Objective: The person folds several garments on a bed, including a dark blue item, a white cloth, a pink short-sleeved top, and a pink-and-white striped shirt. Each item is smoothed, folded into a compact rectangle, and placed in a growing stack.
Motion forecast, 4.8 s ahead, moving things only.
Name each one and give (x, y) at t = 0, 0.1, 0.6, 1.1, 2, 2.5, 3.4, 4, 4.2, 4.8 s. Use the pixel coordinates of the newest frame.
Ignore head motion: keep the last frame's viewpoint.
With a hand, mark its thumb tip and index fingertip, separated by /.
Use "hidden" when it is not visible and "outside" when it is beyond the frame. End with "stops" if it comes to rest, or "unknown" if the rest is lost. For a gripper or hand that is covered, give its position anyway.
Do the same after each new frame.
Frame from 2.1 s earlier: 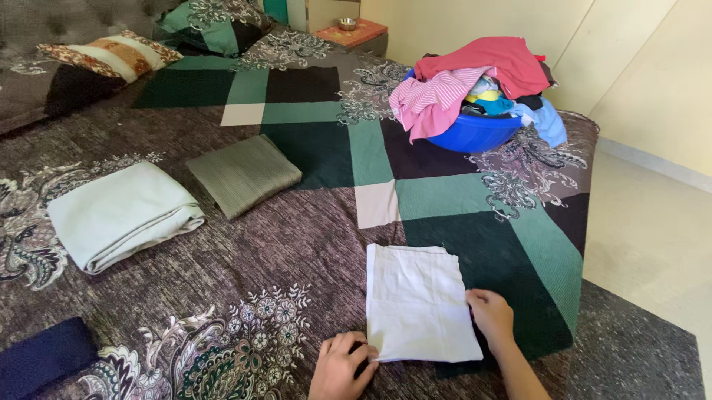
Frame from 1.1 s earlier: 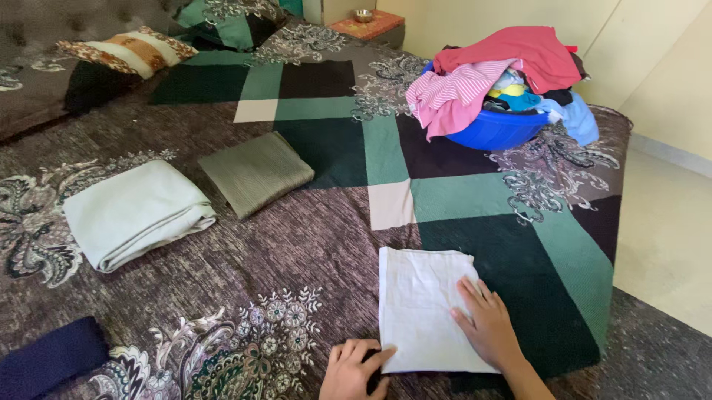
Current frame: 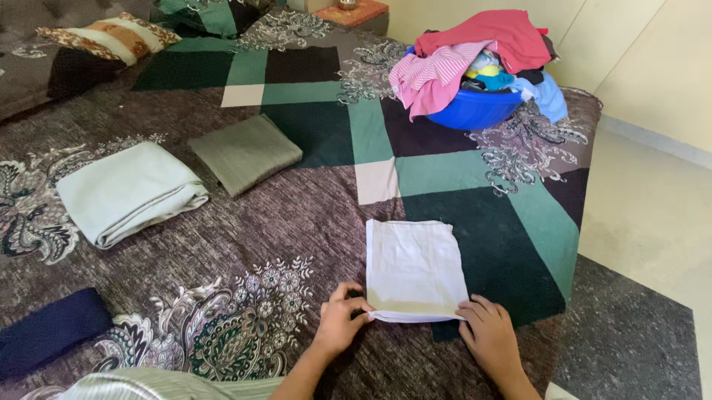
small white cloth: (414, 270) (414, 277) (415, 299) (419, 283) (411, 280) (412, 285) (432, 280) (441, 288) (439, 287) (411, 270)
left hand: (372, 321)/(373, 312) (371, 327)/(369, 319) (364, 295)/(364, 300) (374, 266)/(369, 270) (398, 285)/(397, 257) (381, 281)/(347, 261) (443, 309)/(446, 292) (430, 292)/(408, 263) (422, 294)/(400, 275) (398, 271)/(396, 270)
right hand: (460, 323)/(460, 312) (461, 330)/(462, 320) (468, 313)/(461, 316) (466, 271)/(462, 276) (402, 286)/(410, 261) (437, 303)/(457, 282) (450, 285)/(447, 278) (480, 287)/(487, 286) (481, 291)/(482, 287) (463, 292)/(467, 297)

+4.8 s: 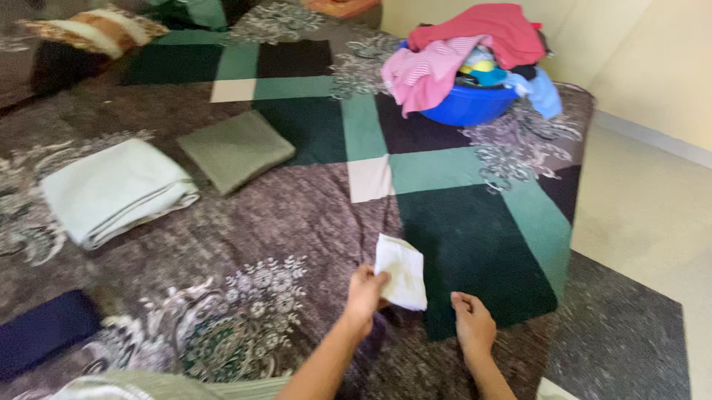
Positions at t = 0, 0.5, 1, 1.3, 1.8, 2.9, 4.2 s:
small white cloth: (400, 272) (199, 236) (145, 226) (168, 249) (163, 256) (149, 250) (147, 268)
left hand: (387, 274)/(385, 273) (185, 239)/(190, 237) (145, 235)/(146, 231) (160, 255)/(160, 254) (163, 265)/(163, 269) (198, 252)/(170, 235) (371, 264)/(358, 222)
right hand: (453, 294)/(457, 298) (369, 294)/(378, 280) (260, 297)/(285, 249) (259, 308)/(285, 255) (254, 310)/(281, 256) (254, 308)/(279, 259) (404, 254)/(425, 218)

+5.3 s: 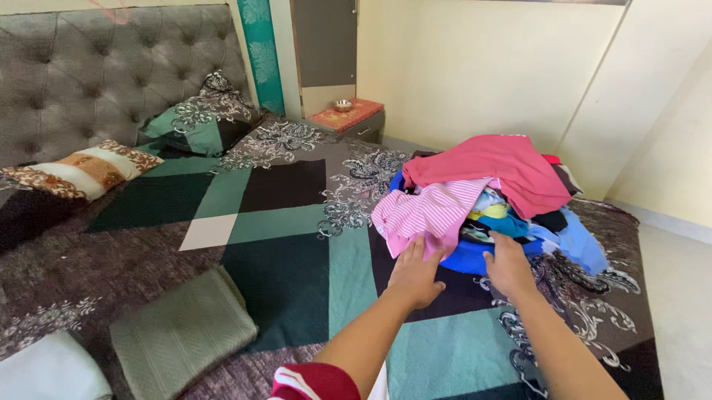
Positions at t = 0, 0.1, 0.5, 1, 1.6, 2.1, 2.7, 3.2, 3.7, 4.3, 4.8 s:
pink short-sleeved top: (501, 167) (501, 167) (501, 167) (501, 167) (477, 180) (474, 170) (450, 271) (476, 386) outside outside outside
pink-and-white striped shirt: (426, 213) (426, 213) (426, 215) (443, 228) (456, 250) (452, 247) (449, 227) stops
left hand: (442, 289)/(443, 248) (442, 281)/(449, 244) (444, 244)/(445, 241) (477, 261)/(502, 258) (468, 318)/(494, 318) (448, 339)/(459, 329) (421, 317)/(415, 294) (344, 389)/(347, 376) outside outside/(164, 383) outside
right hand: (483, 255)/(492, 231) (477, 252)/(487, 226) (461, 263)/(473, 233) (501, 199)/(484, 201) (511, 209)/(509, 208) (503, 177)/(507, 160) (485, 228)/(498, 177) (525, 364)/(528, 300) outside outside outside

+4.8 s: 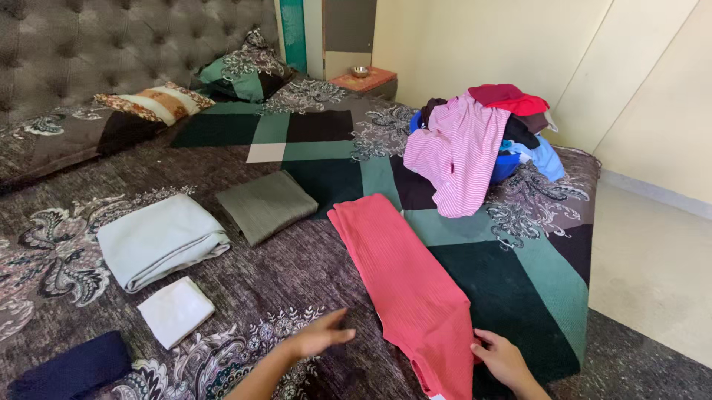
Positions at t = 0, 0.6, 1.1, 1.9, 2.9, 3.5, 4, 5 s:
pink short-sleeved top: (409, 287) (397, 286) (383, 299) (361, 308) (355, 307) (364, 300) (349, 298) (392, 242)
left hand: (357, 330)/(346, 308) (351, 355)/(346, 331) (365, 356)/(346, 330) (349, 331)/(348, 325) (286, 296)/(292, 300) (346, 314)/(354, 290) (343, 290)/(343, 282) (280, 240)/(281, 232)
right hand: (470, 341)/(473, 328) (427, 339)/(437, 332) (416, 356)/(428, 329) (415, 352)/(416, 354) (398, 382)/(403, 397) (450, 276)/(443, 268) (359, 336)/(388, 294) (491, 232)/(537, 214)

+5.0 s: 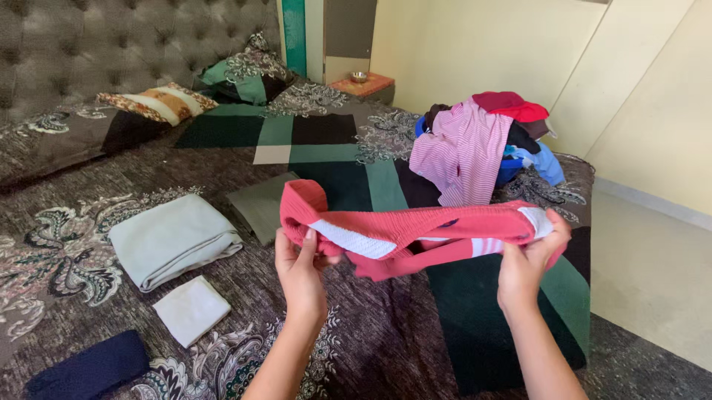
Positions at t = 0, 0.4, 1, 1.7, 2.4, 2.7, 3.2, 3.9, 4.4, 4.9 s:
pink short-sleeved top: (417, 233) (466, 255) (439, 279) (418, 295) (410, 302) (412, 306) (406, 315) (406, 316) (406, 308) (413, 302)
left hand: (309, 230)/(310, 222) (287, 220)/(285, 218) (323, 209)/(302, 197) (348, 324)/(347, 323) (318, 323)/(312, 324) (318, 362)/(316, 369) (299, 368)/(299, 363) (313, 325)/(301, 323) (340, 272)/(323, 265) (353, 234)/(321, 237)
right hand: (507, 227)/(551, 210) (608, 242)/(644, 240) (498, 241)/(543, 204) (470, 336)/(493, 330) (499, 357)/(503, 358) (481, 392)/(474, 387) outside (492, 351)/(501, 366) (492, 297)/(490, 316) (511, 267)/(511, 271)

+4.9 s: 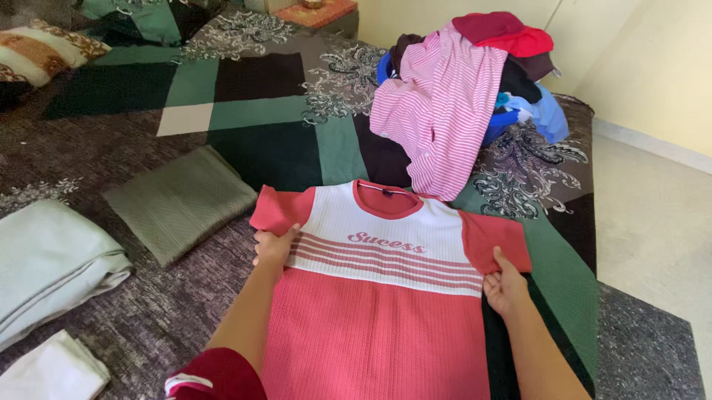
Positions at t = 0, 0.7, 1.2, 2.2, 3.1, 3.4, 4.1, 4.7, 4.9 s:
pink short-sleeved top: (380, 306) (383, 305) (379, 305) (386, 303) (436, 293) (438, 297) (439, 322) (442, 345) (447, 354)
left hand: (300, 228)/(260, 232) (294, 237)/(263, 224) (306, 260)/(270, 222) (305, 305)/(295, 269) outside outside outside outside outside
right hand: (495, 251)/(494, 254) (527, 264)/(547, 267) (358, 248)/(364, 228) (321, 211)/(330, 198) (496, 249)/(501, 224) (504, 242)/(509, 218) (517, 293)/(536, 269) (495, 388)/(501, 377) outside

